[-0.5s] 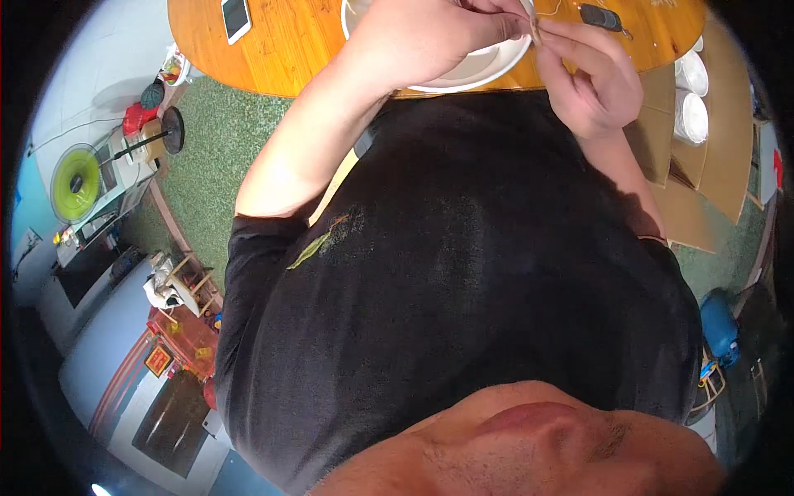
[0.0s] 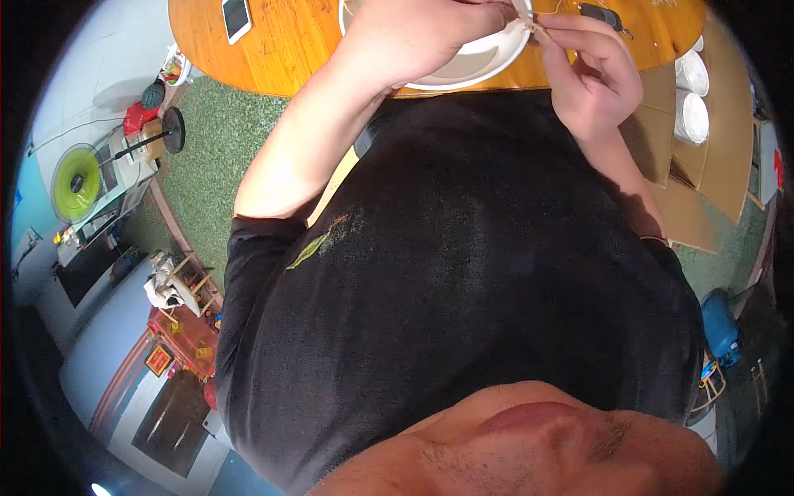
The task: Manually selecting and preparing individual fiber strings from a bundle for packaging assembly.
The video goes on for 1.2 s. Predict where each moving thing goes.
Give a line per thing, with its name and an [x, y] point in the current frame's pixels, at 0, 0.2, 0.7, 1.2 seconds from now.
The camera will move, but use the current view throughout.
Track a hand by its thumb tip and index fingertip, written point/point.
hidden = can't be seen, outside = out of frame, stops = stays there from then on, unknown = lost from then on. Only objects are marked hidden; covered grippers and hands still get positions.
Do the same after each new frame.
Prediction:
beige fiber string: [530, 25] [524, 20] [518, 31] [481, 1]
left hand: [509, 17]/outside [496, 32]/[507, 8] [493, 43]/[501, 28] [436, 17]/[417, 56]
right hand: [546, 34]/[555, 26] [559, 31]/[562, 23] [561, 25]/[558, 18] [547, 47]/outside

